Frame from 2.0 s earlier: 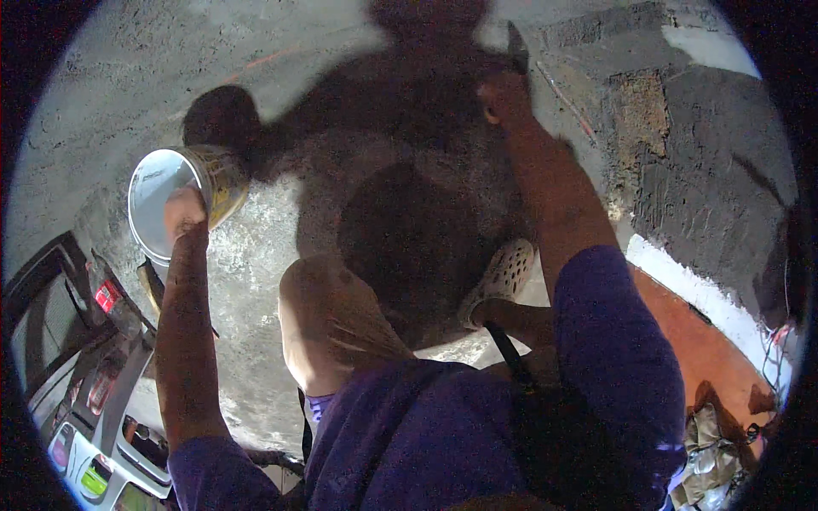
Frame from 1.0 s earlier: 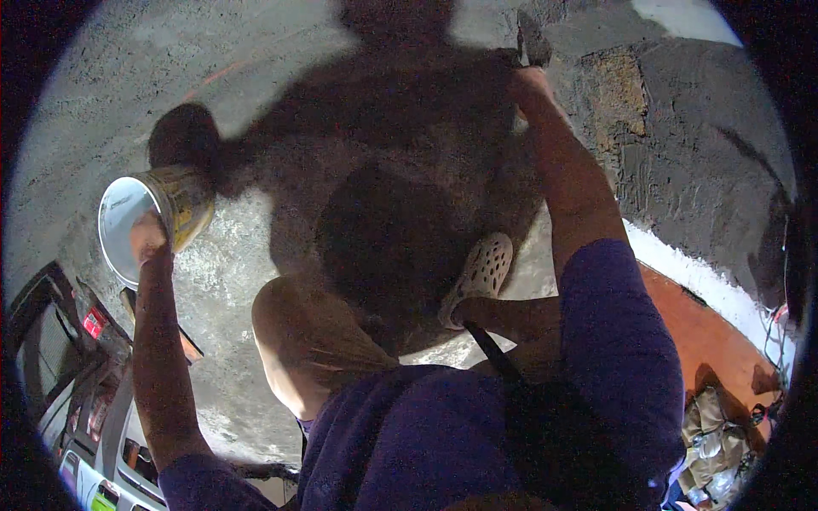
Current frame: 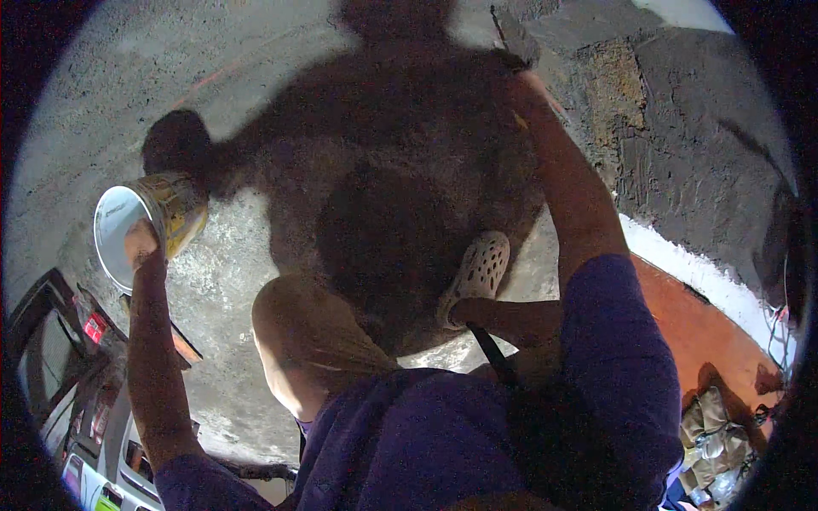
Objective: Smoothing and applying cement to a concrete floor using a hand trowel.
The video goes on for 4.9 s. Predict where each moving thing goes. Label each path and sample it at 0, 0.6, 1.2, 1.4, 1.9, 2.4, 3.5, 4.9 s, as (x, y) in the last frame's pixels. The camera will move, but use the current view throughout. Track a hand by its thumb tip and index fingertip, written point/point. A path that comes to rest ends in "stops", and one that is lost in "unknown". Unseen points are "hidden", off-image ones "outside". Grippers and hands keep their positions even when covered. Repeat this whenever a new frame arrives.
hand trowel with black and yellow handle: (518, 55) (558, 36) (627, 27) (576, 31) (520, 56) (595, 49) (565, 19) (517, 56)
left hand: (145, 226)/(144, 228) (150, 216)/(150, 218) (158, 207)/(158, 210) (155, 210)/(154, 212) (148, 219)/(150, 224) (148, 223)/(148, 225) (137, 228)/(137, 230) (139, 227)/(139, 233)
right hand: (505, 91)/(508, 87) (545, 67)/(553, 71) (609, 63)/(616, 67) (562, 56)/(568, 58) (512, 77)/(518, 77) (604, 75)/(613, 72) (587, 38)/(584, 39) (505, 78)/(506, 69)

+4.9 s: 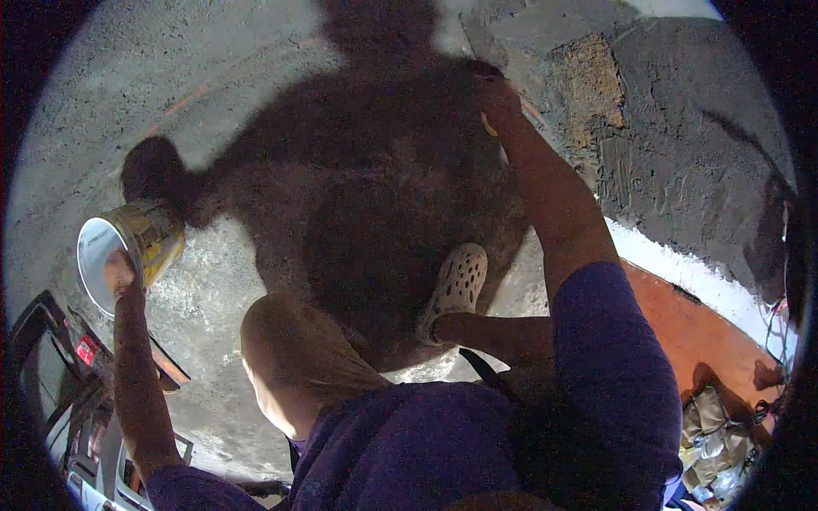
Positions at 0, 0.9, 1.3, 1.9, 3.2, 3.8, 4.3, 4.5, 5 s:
hand trowel with black and yellow handle: (487, 61) (599, 25) (519, 43) (479, 60) (499, 59) (508, 72) (535, 30) (530, 16) (530, 23)
left hand: (122, 252)/(123, 257) (133, 238)/(134, 241) (127, 250)/(127, 248) (127, 254)/(129, 256) (124, 249)/(125, 258) (123, 250)/(128, 256) (122, 254)/(121, 257) stops
right hand: (476, 85)/(476, 76) (590, 33)/(583, 54) (510, 54)/(516, 72) (465, 75)/(465, 88) (480, 87)/(481, 88) (493, 89)/(506, 94) (555, 50)/(558, 48) (558, 37)/(562, 36) (567, 54)/(569, 53)

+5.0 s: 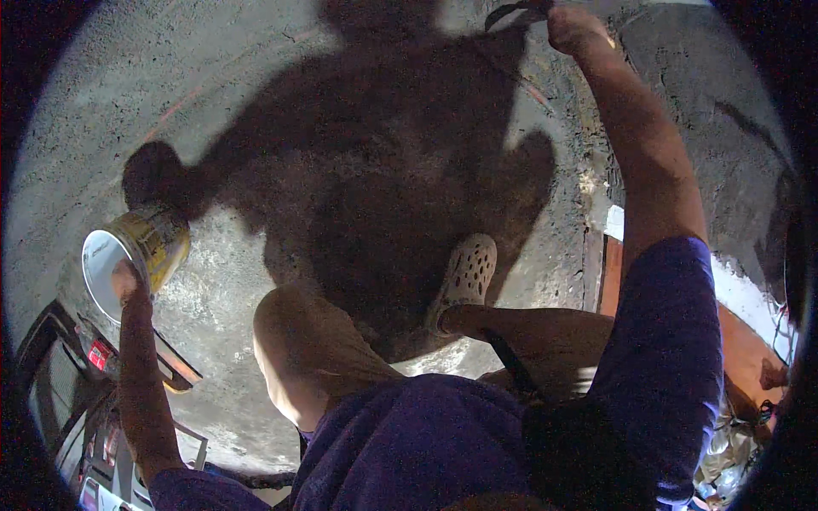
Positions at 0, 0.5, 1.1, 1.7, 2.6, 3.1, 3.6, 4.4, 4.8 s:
hand trowel with black and yellow handle: (534, 8) (590, 33) (528, 10) (536, 9) (593, 17) (605, 5) (594, 7) outside (549, 8)
left hand: (129, 262)/(128, 263) (128, 255)/(130, 258) (134, 257)/(128, 259) (137, 257)/(134, 260) (135, 253)/(133, 258) (136, 250)/(137, 255) (141, 249)/(128, 250) (133, 243)/(132, 248) (136, 246)/(135, 251)
right hand: (574, 39)/(576, 38) (604, 54)/(610, 53) (542, 13)/(526, 14) (542, 16)/(534, 14) (601, 26)/(588, 24) (617, 17)/(595, 16) (601, 18)/(586, 18) outside (565, 15)/(552, 12)

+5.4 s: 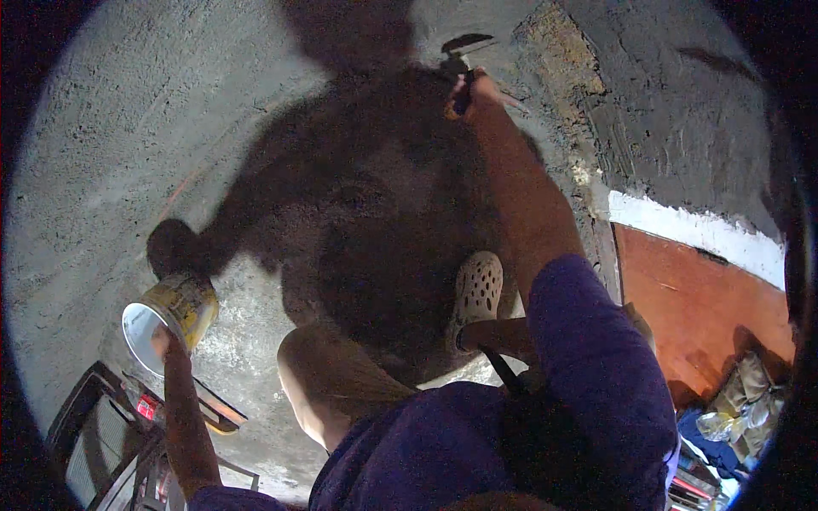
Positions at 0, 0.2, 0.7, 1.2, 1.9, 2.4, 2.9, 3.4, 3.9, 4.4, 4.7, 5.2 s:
hand trowel with black and yellow handle: (465, 59) (463, 51) (489, 49) (419, 210) (456, 80) (487, 19) (539, 40) outside outside outside outside (478, 4)
left hand: (168, 319)/(161, 318) (159, 326)/(163, 323) (158, 320)/(161, 316) (167, 300)/(166, 302) (172, 299)/(173, 300) (172, 301)/(173, 308) (170, 304)/(172, 307) (169, 309)/(170, 314) (167, 313)/(171, 317) (171, 312)/(171, 315) (166, 312)/(169, 317) (163, 317)/(163, 321)
right hand: (478, 69)/(461, 75) (469, 49)/(456, 57) (515, 12)/(500, 24) (430, 190)/(421, 198) (458, 112)/(465, 113) (496, 52)/(506, 53) (554, 55)/(562, 50) outside outside (594, 3)/outside outside (510, 26)/(513, 21)

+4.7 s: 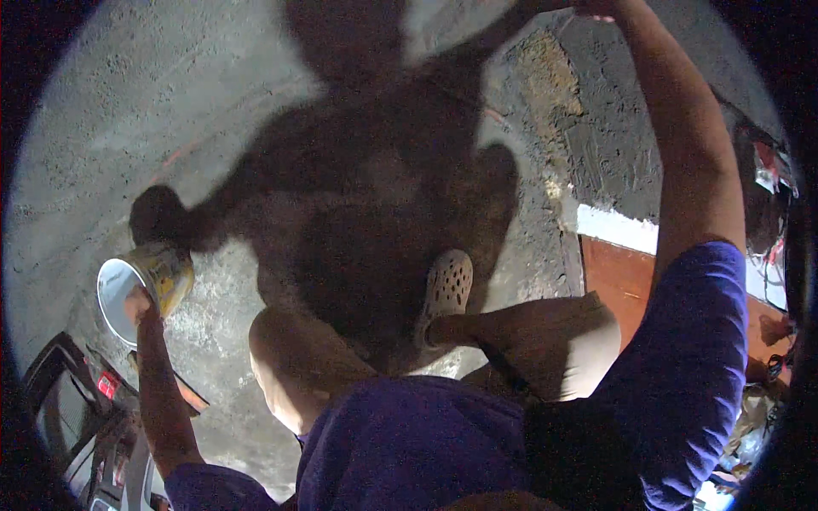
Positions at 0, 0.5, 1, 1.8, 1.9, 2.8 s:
hand trowel with black and yellow handle: (560, 4) (480, 24) (501, 47) (460, 118) (447, 124) (519, 56)
left hand: (138, 283)/(141, 290) (135, 288)/(135, 293) (135, 295)/(136, 294) (137, 281)/(132, 284) (137, 274)/(134, 275) (134, 297)/(134, 299)
right hand: (566, 13)/(566, 9) (505, 47)/(508, 43) (526, 53)/(525, 49) (456, 145)/(459, 130) (444, 150)/(448, 142) (538, 69)/(540, 68)

